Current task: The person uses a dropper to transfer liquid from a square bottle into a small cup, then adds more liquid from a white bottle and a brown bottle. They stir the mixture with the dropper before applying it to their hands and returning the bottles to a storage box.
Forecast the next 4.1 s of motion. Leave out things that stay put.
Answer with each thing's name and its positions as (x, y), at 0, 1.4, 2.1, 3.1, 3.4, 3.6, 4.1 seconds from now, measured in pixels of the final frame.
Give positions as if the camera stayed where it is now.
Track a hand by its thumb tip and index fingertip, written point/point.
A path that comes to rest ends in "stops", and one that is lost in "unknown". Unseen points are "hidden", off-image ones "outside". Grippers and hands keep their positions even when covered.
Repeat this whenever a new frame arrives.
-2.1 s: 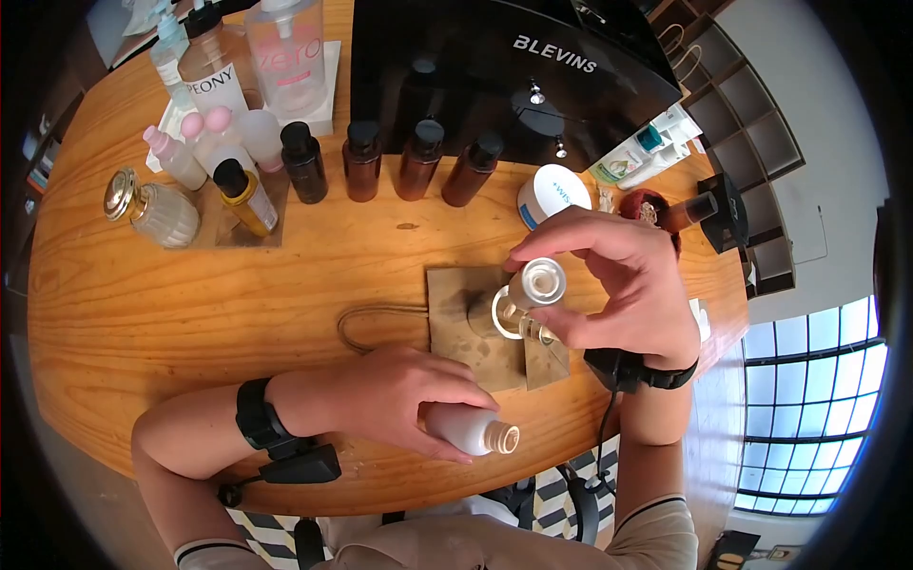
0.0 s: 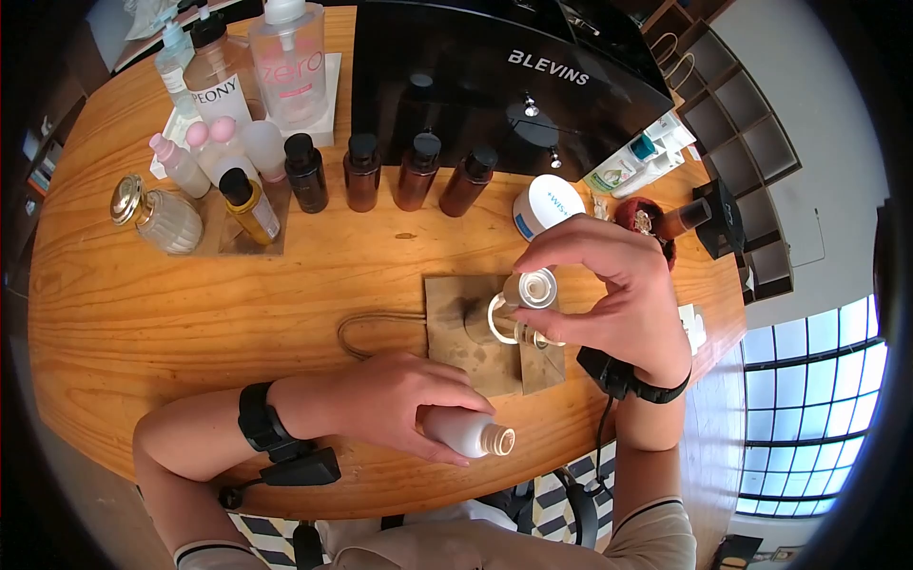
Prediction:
dropper with silver cap: (531, 291) (547, 273) (565, 274) (534, 276) (538, 278) (537, 279) (541, 289)
right hand: (529, 309)/(529, 270) (521, 287)/(546, 247) (518, 290)/(574, 258) (508, 293)/(538, 256) (519, 293)/(539, 257) (521, 302)/(535, 259) (535, 315)/(535, 271)

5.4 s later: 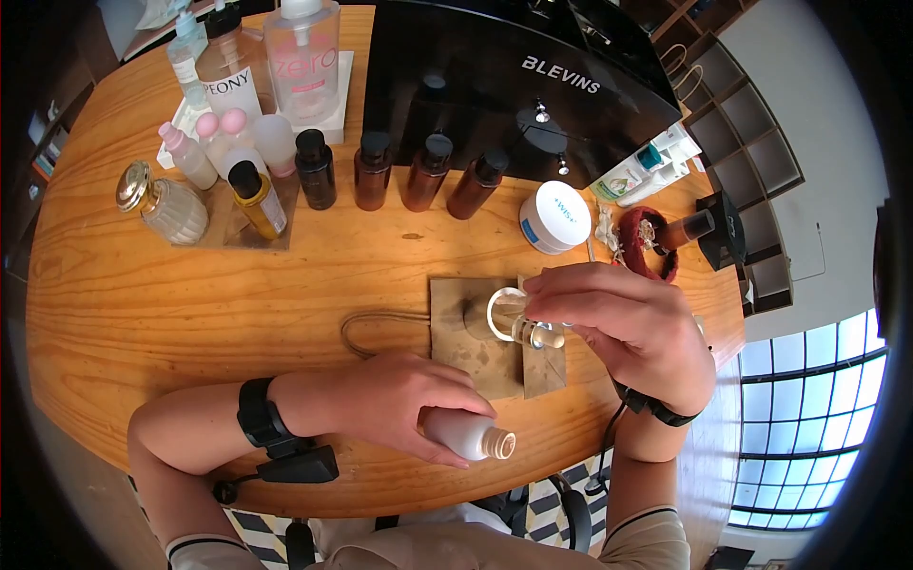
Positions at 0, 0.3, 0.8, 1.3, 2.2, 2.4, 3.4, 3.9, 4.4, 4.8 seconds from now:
white frosted bottle: (465, 433) (465, 433) (466, 432) (466, 432) (469, 378) stops
dropper with silver cap: (553, 319) (565, 318) (562, 304) (566, 296) (631, 375) (629, 372) (568, 372) (556, 382) (568, 373) (561, 389)
right hand: (573, 327)/(542, 306) (577, 328)/(551, 305) (568, 325)/(559, 287) (570, 324)/(567, 283) (625, 414)/(647, 358) (631, 405)/(648, 352) (574, 400)/(573, 345) (567, 413)/(561, 362) (577, 393)/(576, 343) (570, 409)/(568, 366)

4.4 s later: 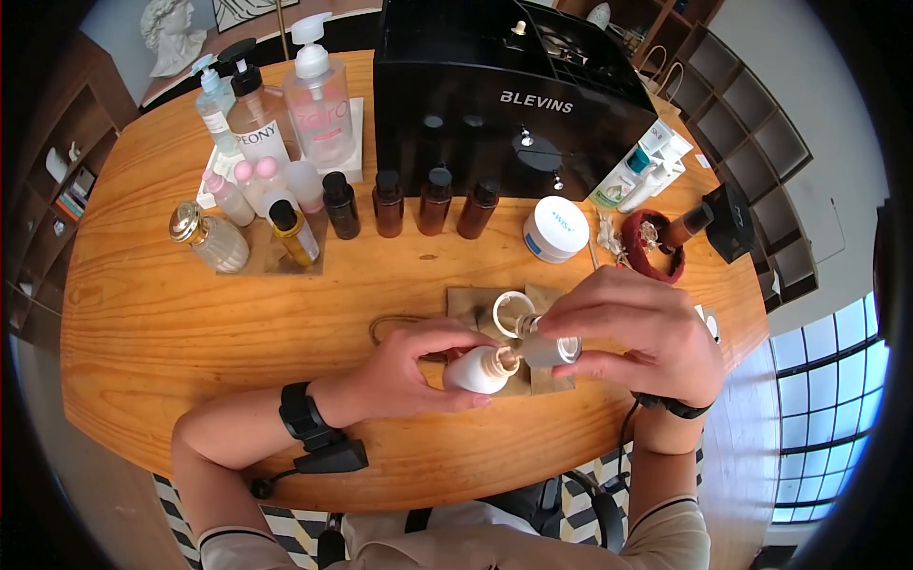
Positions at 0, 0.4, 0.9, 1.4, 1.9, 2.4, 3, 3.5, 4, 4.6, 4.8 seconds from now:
white frosted bottle: (479, 370) (479, 369) (478, 370) (478, 368) (478, 367) (478, 367) (477, 364) (479, 348) (480, 344) stops
dropper with silver cap: (549, 349) (545, 363) (532, 347) (539, 347) (548, 349) (552, 338) (574, 325) (596, 292) (613, 309) (591, 298) (578, 307)
left hand: (483, 403)/(497, 346) (484, 404)/(495, 345) (484, 405)/(495, 347) (482, 403)/(501, 347) (482, 401)/(497, 344) (483, 402)/(494, 343) (483, 401)/(486, 335) (473, 382)/(478, 313) (473, 369)/(485, 307) (464, 363)/(480, 309) (462, 358)/(476, 304)
right hand: (561, 368)/(551, 322) (557, 382)/(547, 341) (547, 370)/(537, 325) (552, 371)/(543, 328) (557, 367)/(549, 321) (555, 361)/(556, 314) (568, 365)/(577, 302) (606, 295)/(600, 252) (620, 313)/(625, 277) (599, 303)/(604, 269) (582, 316)/(589, 283)

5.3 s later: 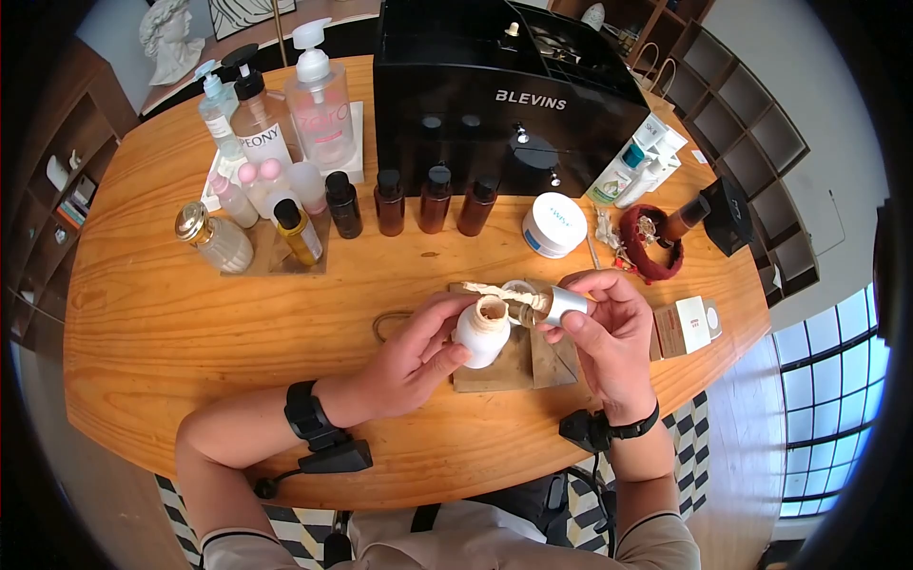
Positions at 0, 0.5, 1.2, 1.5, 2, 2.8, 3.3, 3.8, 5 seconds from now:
white frosted bottle: (482, 332) (483, 335) (479, 332) (472, 325) (461, 322) (472, 344) stops
dropper with silver cap: (562, 306) (556, 310) (557, 317) (555, 318) (576, 319) (559, 312) (554, 318) (553, 323) (600, 325)
left hand: (464, 350)/(479, 295) (461, 350)/(479, 299) (469, 356)/(470, 299) (470, 358)/(459, 298) (474, 360)/(444, 291) (471, 374)/(476, 309) stops
right hand: (564, 319)/(569, 284) (558, 322)/(561, 287) (556, 331)/(564, 294) (556, 334)/(562, 298) (601, 320)/(585, 297) (567, 317)/(561, 291) (557, 329)/(558, 296) (557, 332)/(558, 300) (594, 345)/(614, 297)

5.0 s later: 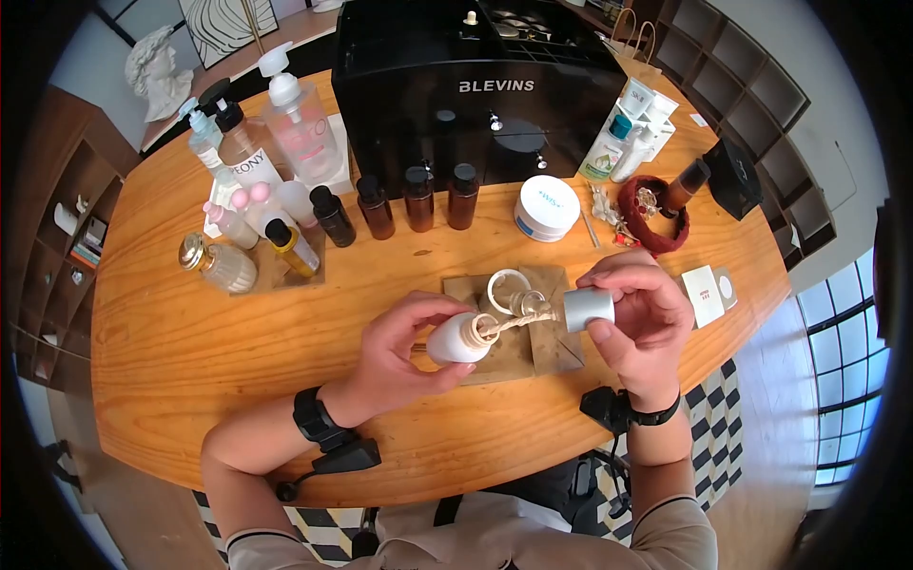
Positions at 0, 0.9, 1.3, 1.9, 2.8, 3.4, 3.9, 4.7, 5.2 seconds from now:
white frosted bottle: (461, 338) (462, 338) (461, 338) (457, 332) (459, 335) (455, 329) (449, 323) (465, 396) (464, 398)
dropper with silver cap: (583, 309) (536, 343) (538, 353) (581, 329) (547, 344) (567, 340) (646, 229) (507, 231) (491, 257)
left hand: (467, 369)/(463, 308) (472, 365)/(466, 308) (471, 362)/(468, 308) (468, 358)/(467, 304) (465, 359)/(470, 302) (463, 352)/(468, 298) (457, 346)/(454, 295) (469, 423)/(476, 371) (468, 425)/(479, 371)
right hand: (580, 331)/(595, 279) (532, 362)/(537, 329) (540, 377)/(538, 354) (571, 361)/(579, 326) (548, 366)/(551, 331) (562, 365)/(575, 331) (659, 233)/(659, 193) (501, 233)/(501, 203) (484, 276)/(489, 244)

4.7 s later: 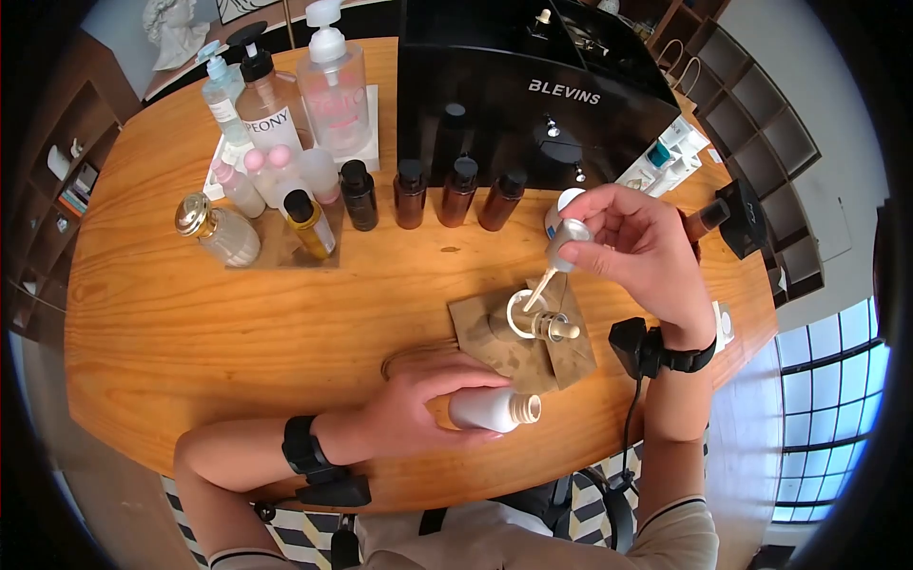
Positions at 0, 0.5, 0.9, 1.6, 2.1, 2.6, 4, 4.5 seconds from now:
dropper with silver cap: (568, 247) (543, 270) (545, 273) (587, 257) (580, 281) (556, 286) (570, 273) (575, 268)
right hand: (563, 248)/(564, 217) (535, 290)/(542, 255) (538, 294)/(545, 260) (577, 275)/(587, 238) (572, 303)/(578, 271) (554, 304)/(554, 278) (566, 293)/(567, 259) (567, 290)/(569, 252)

